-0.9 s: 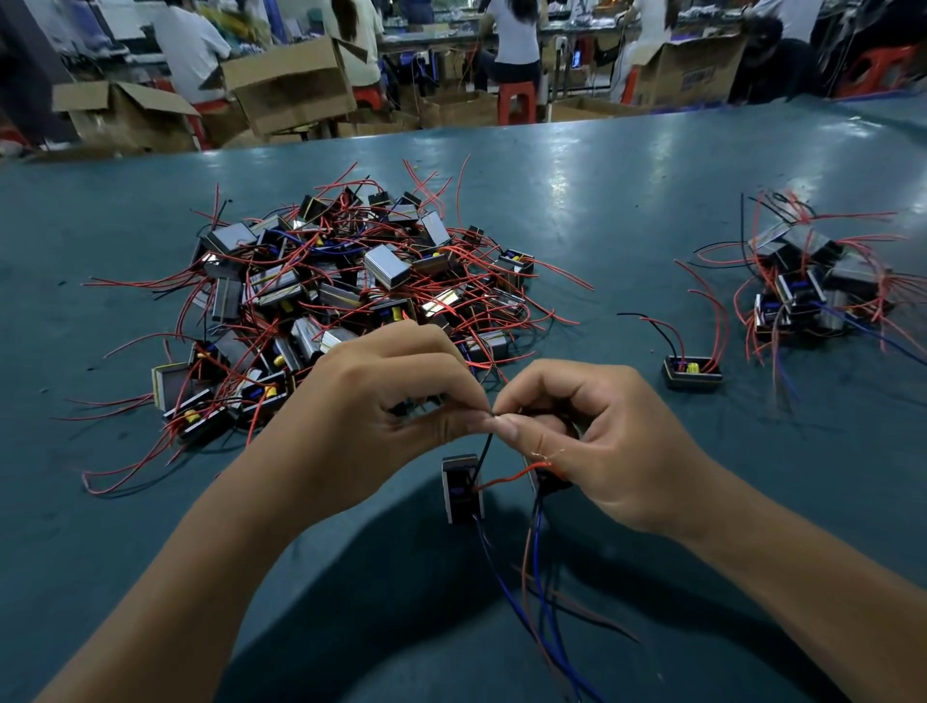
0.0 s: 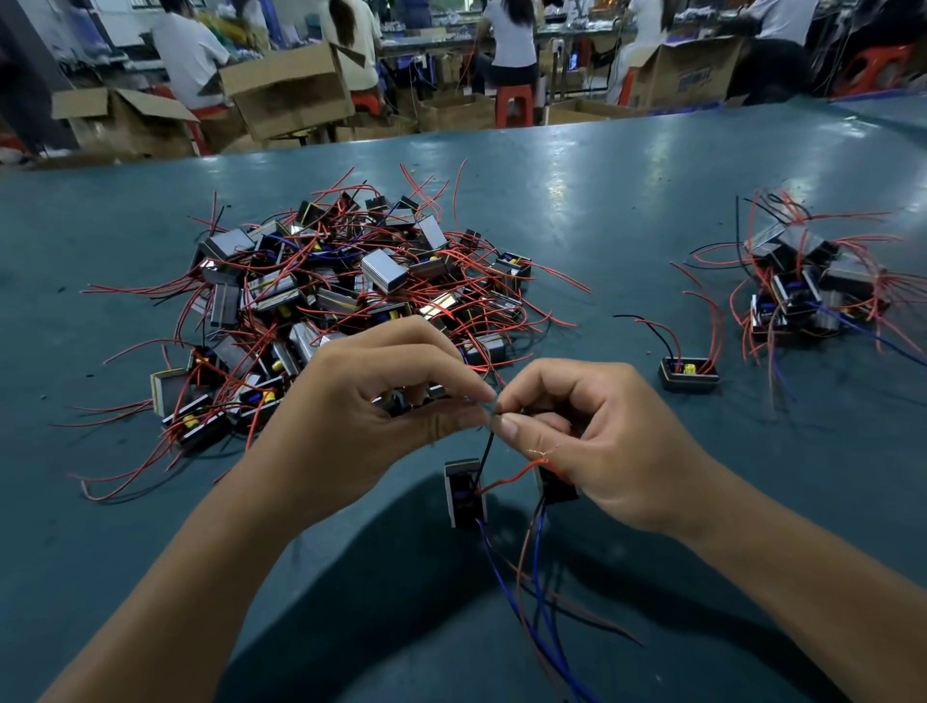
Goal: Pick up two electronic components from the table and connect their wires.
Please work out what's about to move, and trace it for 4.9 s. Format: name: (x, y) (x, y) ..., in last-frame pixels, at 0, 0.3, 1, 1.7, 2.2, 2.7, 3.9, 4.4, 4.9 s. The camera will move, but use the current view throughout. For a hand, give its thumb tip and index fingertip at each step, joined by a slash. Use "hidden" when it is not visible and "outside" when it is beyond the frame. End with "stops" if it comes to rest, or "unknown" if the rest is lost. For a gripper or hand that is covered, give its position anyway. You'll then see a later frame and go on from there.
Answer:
small black electronic module with wires: (463, 493) (465, 494) (473, 497) (475, 498) (475, 524) (482, 540) (483, 530) (486, 516) (486, 506)
small black electronic module with wires: (556, 481) (555, 482) (554, 483) (562, 482) (557, 490) (559, 499) (565, 493) (573, 491) (574, 484)
left hand: (485, 413)/(491, 395) (483, 412)/(498, 377) (491, 407)/(479, 402) (482, 380)/(476, 411) (487, 434)/(498, 395) (500, 451)/(492, 406) (499, 410)/(480, 411) (504, 401)/(488, 401) (505, 398)/(483, 440)
right hand: (497, 424)/(505, 432) (494, 424)/(505, 433) (496, 426)/(503, 435) (495, 419)/(506, 431) (501, 433)/(508, 440) (498, 445)/(507, 454) (503, 436)/(508, 445) (498, 430)/(506, 439) (497, 425)/(512, 437)

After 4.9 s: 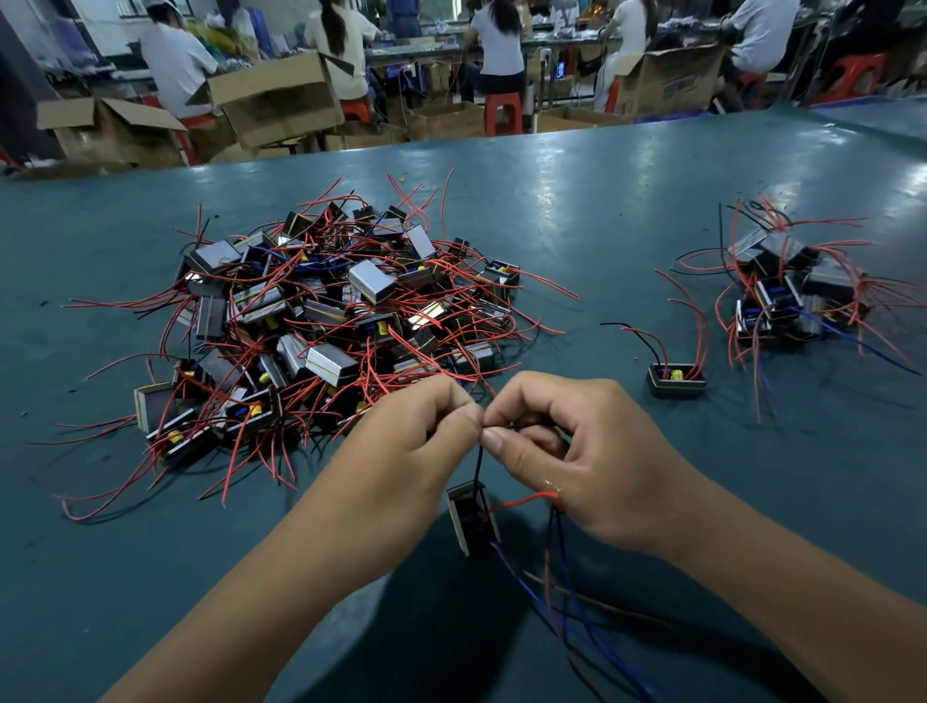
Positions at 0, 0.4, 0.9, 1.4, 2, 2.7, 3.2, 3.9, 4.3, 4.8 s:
small black electronic module with wires: (472, 517) (478, 521) (481, 540) (480, 538) (475, 531) (472, 519) (459, 502) (447, 500) (449, 487) (439, 490)
small black electronic module with wires: (557, 494) (558, 489) (557, 507) (560, 504) (560, 497) (554, 499) (557, 486) (542, 488) (540, 485) (555, 487)
left hand: (489, 408)/(468, 451) (479, 428)/(490, 382) (490, 439)/(474, 435) (485, 431)/(474, 433) (482, 407)/(471, 439) (486, 424)/(479, 444) (508, 421)/(496, 416) (488, 416)/(475, 428) (501, 469)/(437, 435) (463, 498)/(432, 468)
right hand: (482, 435)/(497, 447) (491, 427)/(499, 438) (487, 457)/(495, 465) (484, 453)/(492, 457) (484, 429)/(491, 442) (497, 401)/(505, 420) (577, 353)/(557, 362) (522, 398)/(530, 415) (553, 414)/(564, 427) (545, 442)/(520, 458)

